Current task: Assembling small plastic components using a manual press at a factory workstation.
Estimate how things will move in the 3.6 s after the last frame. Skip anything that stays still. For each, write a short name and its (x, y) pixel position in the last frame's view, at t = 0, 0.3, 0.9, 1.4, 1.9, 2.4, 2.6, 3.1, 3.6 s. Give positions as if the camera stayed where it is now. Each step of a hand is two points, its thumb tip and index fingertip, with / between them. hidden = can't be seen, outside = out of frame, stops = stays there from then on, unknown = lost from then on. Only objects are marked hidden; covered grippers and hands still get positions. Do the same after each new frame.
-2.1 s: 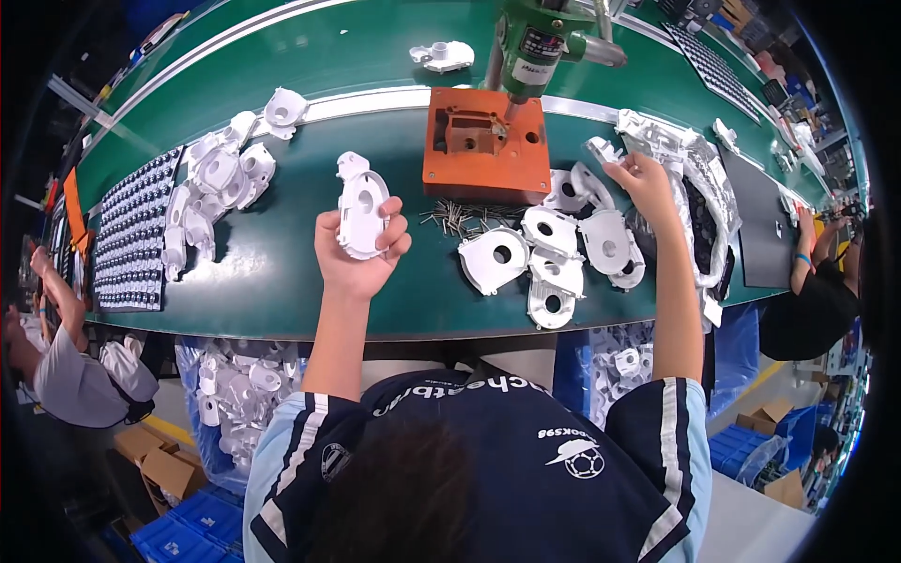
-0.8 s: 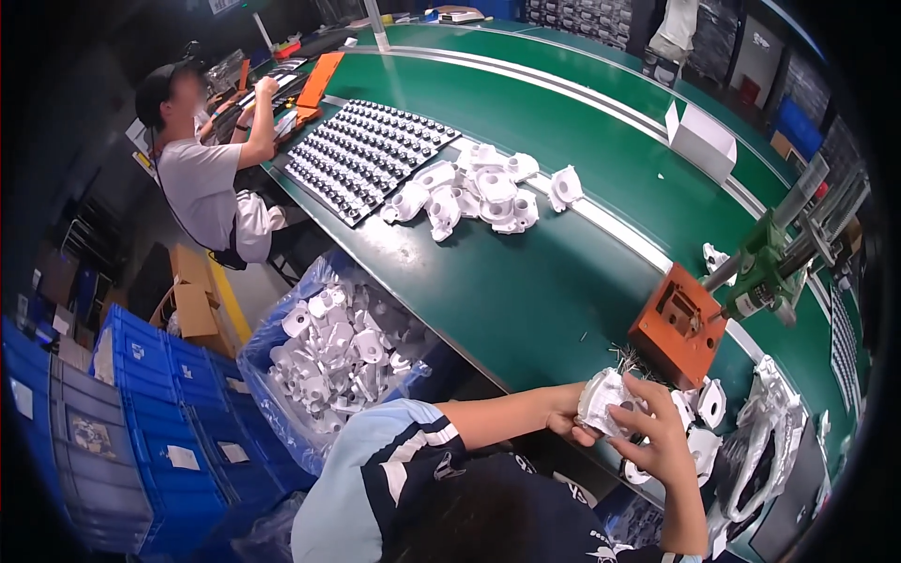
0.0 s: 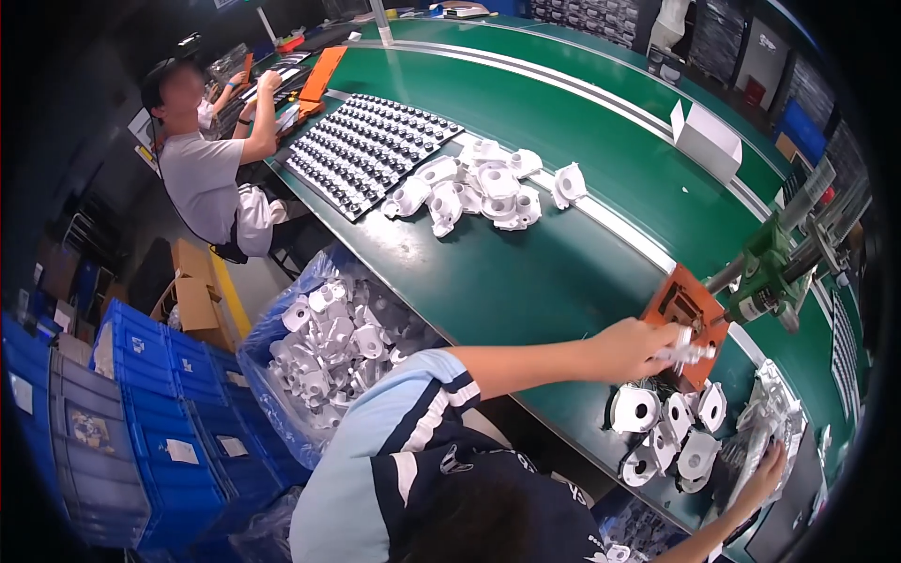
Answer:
white plastic housing with stem: (679, 345) (694, 325) (702, 324) (691, 326) stops
white plastic cover plate: (679, 350) (693, 332) (701, 330) (687, 332) stops
small black plastic insert: hidden hidden hidden hidden (713, 341) (698, 329) stops
left hand: (664, 368)/(665, 350) (678, 335)/(683, 329) (684, 334)/(690, 330) (672, 335)/(680, 328) (675, 323)/(678, 316) (671, 325)/(674, 321) (674, 330)/(681, 319) (666, 328)/(678, 316) (669, 321)/(684, 317)
right hand: (768, 452)/(774, 442) (753, 472)/(759, 464) (752, 478)/(758, 473) (763, 477)/(770, 471) (712, 357)/(717, 348) (699, 338)/(705, 332) (702, 339)/(705, 329) (652, 375)/(655, 371) (632, 375)/(636, 371)

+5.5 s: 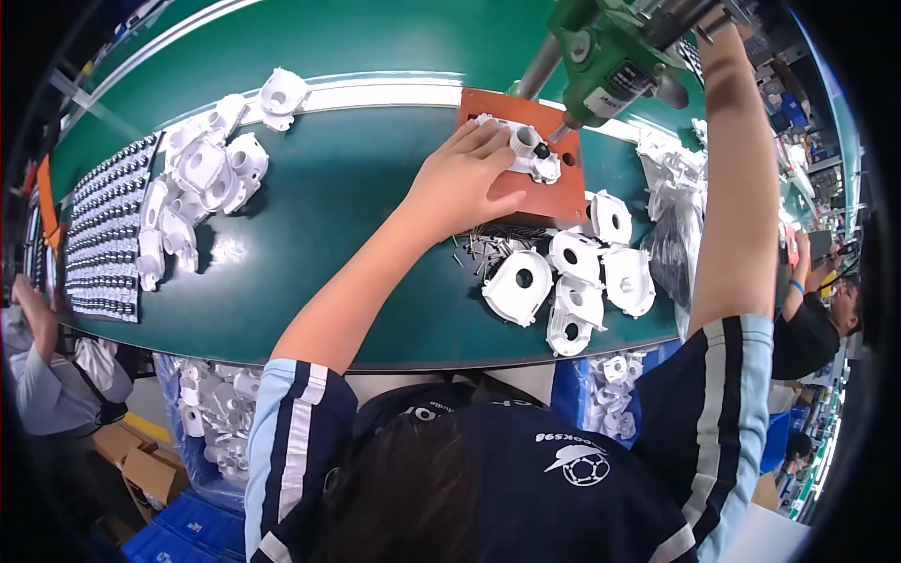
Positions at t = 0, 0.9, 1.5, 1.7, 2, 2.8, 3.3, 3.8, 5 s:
white plastic housing with stem: (521, 148) (574, 165) (510, 43) (533, 8) stops
white plastic cover plate: (518, 156) (573, 174) (508, 54) (534, 11) stops
white plastic housing with stem: (245, 163) (245, 163) (245, 163) (245, 163) (246, 160) (248, 153) (275, 156) (442, 271) (544, 363)
white plastic cover plate: (610, 220) (610, 220) (607, 218) (605, 214) (634, 208) (619, 258) (573, 244) (474, 287) (563, 365)
metal press lever with red knob: (700, 42) (675, 38) (690, 47) stops
small black plastic insert: (542, 151) (545, 144) (432, 35) hidden hidden hidden hidden hidden hidden
left hand: (523, 189)/(516, 154) (523, 148)/(535, 121) (424, 54)/(406, 30) (423, 43)/(411, 18) (398, 126)/(400, 110) (261, 178)/(246, 150) (244, 148)/(248, 152) (398, 236)/(417, 257) (282, 414)/(308, 409)
right hand: (764, 226)/(763, 208) outside (604, 254)/(604, 191) (603, 243)/(609, 188) (622, 238)/(652, 175) (623, 272)/(640, 227) (570, 274)/(598, 212) (459, 326)/(485, 267) (541, 412)/(565, 317)

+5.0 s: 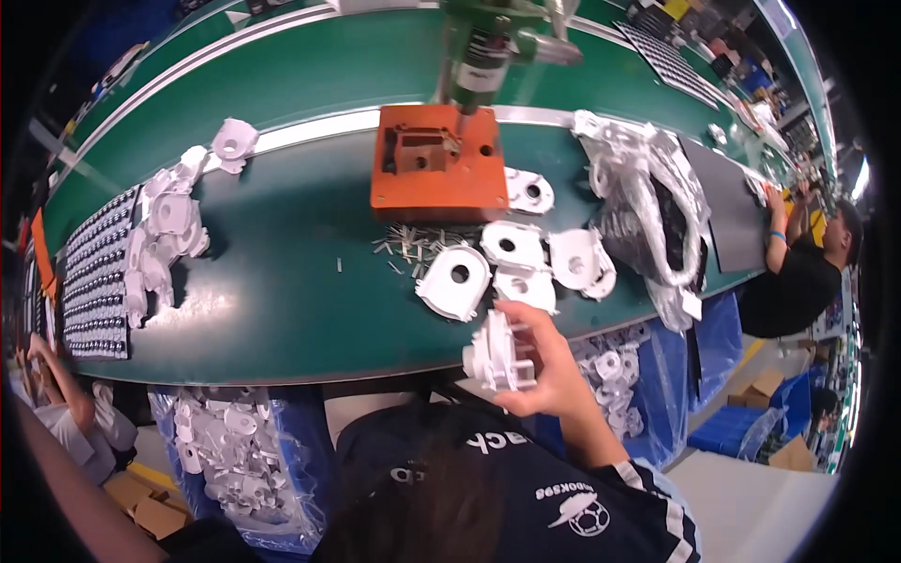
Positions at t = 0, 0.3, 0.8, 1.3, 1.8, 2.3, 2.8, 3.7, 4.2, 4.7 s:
white plastic housing with stem: (487, 353) (494, 361) (496, 308) (411, 304) (442, 140) (441, 147) stops
white plastic cover plate: (510, 352) (515, 357) (518, 309) (427, 310) (446, 147) (444, 153) (428, 152) stops
small black plastic insert: hidden hidden hidden hidden hidden hidden hidden hidden (608, 163) (462, 144)
left hand: (231, 419)/(257, 415) (222, 393)/(243, 383) (205, 339)/(231, 317) (414, 337)/(413, 300) (414, 156)/(421, 151) (442, 165)/(445, 145) (329, 460)/(321, 464) (322, 443)/(322, 453) (268, 319)/(277, 336) (447, 194)/(432, 150)
right hand: (489, 404)/(498, 301) (492, 406)/(502, 305) (496, 368)/(513, 253) (414, 366)/(450, 254) (665, 214)/(666, 202) (658, 219)/(655, 213) (657, 231)/(657, 224) (654, 223)/(654, 224) (608, 169)/(608, 165) (469, 141)/(467, 142)

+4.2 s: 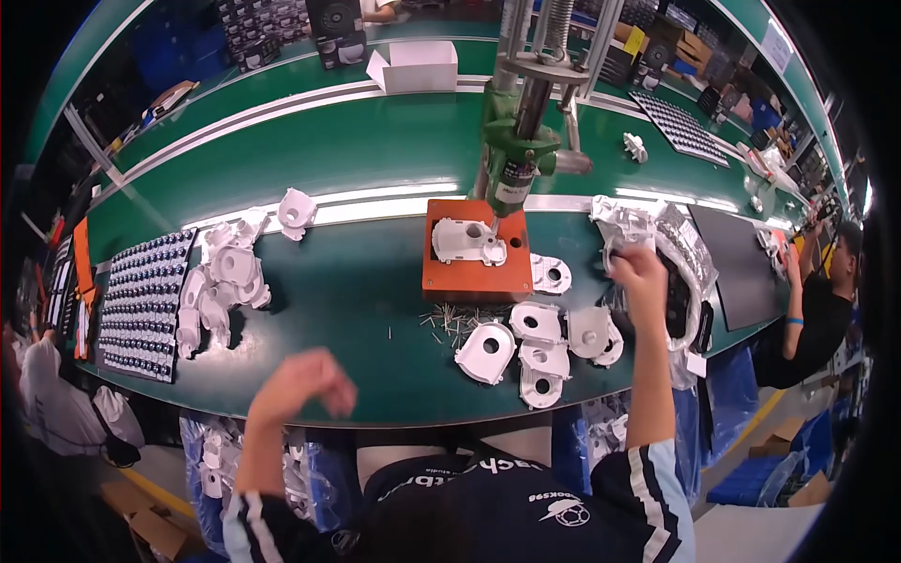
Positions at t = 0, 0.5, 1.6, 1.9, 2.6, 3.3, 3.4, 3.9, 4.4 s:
small black plastic insert: (615, 255) (497, 241) stops
left hand: (333, 372)/(337, 387) (484, 283)/(473, 246) (487, 292)/(486, 248) (499, 296)/(497, 241) (493, 291)/(488, 237) (483, 297)/(476, 251) (484, 297)/(476, 252) (467, 301)/(468, 257) (469, 298)/(469, 254)
right hand: (616, 258)/(617, 254) (503, 238)/(501, 238) (481, 309)/(489, 301) (447, 327)/(449, 324) (526, 240)/(525, 229) (499, 234)/(506, 232) (500, 234)/(508, 231) (485, 235)/(492, 230) (485, 234)/(493, 230)

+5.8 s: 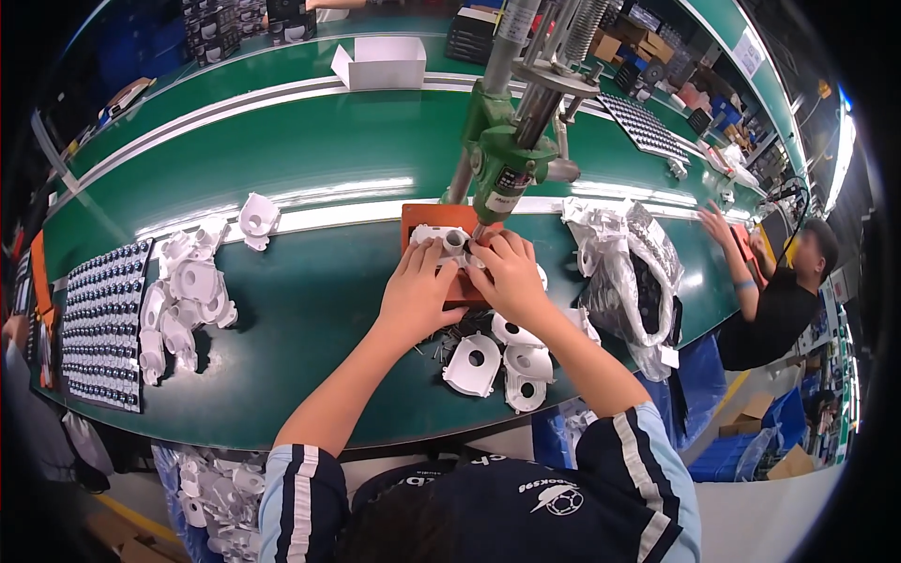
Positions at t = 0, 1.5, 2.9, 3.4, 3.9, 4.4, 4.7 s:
white plastic housing with stem: (448, 245) (476, 248) (578, 201) stops
white plastic cover plate: (448, 252) (479, 256) (579, 208) stops
white plastic housing with stem: (258, 218) (258, 218) (297, 237) (356, 389) (378, 391) (410, 395) (427, 389)
white plastic cover plate: (586, 259) (586, 259) (562, 302) (376, 376) (405, 379) (433, 381) (438, 387)
metal press lever with red knob: (562, 124) (574, 106) stops
left hand: (458, 307)/(454, 260) (462, 247)/(464, 219) (288, 232)/(276, 215) (360, 314)/(376, 313) (372, 309)/(400, 322) (397, 326)/(423, 336) (404, 338)/(431, 333)
right hand: (476, 269)/(476, 246) (594, 71)/(575, 60) (584, 276)/(570, 270) (361, 355)/(361, 337) (380, 348)/(379, 342) (414, 334)/(421, 343) (442, 328)/(439, 337)

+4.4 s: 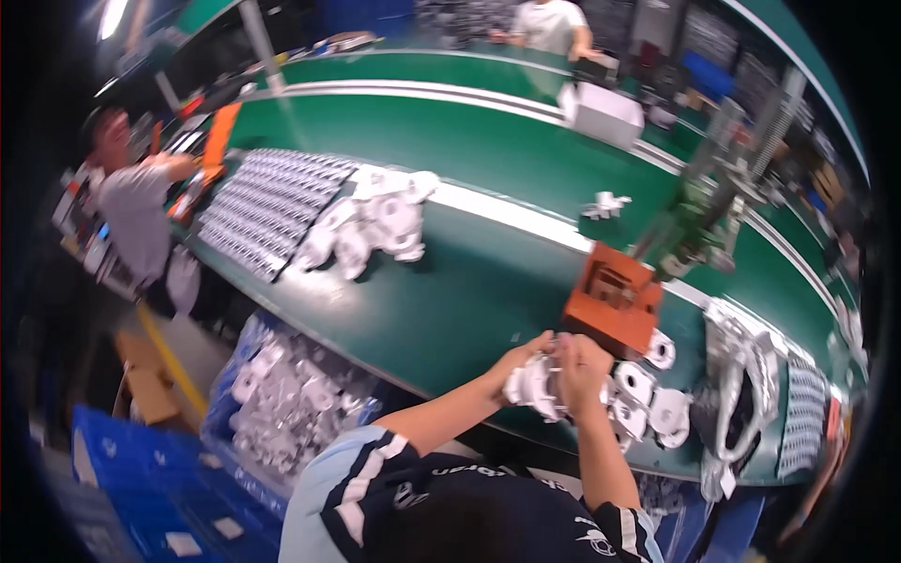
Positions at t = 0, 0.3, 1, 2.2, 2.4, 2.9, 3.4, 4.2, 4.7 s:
white plastic housing with stem: (531, 384) (568, 387) (585, 385) (628, 477) (626, 475) (642, 482) (594, 411) (502, 335) (509, 373)
white plastic cover plate: (549, 387) (558, 393) (565, 389) (602, 441) (601, 440) (620, 439) (568, 402) (482, 351) (519, 384)
left hand: (546, 330)/(561, 348) (548, 341)/(568, 348) (557, 403)/(558, 342) (591, 444)/(596, 419) (590, 445)/(596, 425) (603, 464)/(595, 439) (543, 392)/(553, 364) (470, 347)/(474, 326) (500, 375)/(506, 359)
right hand: (559, 339)/(559, 351) (585, 341)/(576, 352) (601, 344)/(583, 356) (585, 445)/(632, 390) (584, 435)/(617, 402) (611, 426)/(634, 399) (553, 426)/(611, 362) (498, 382)/(513, 377) (529, 408)/(530, 397)

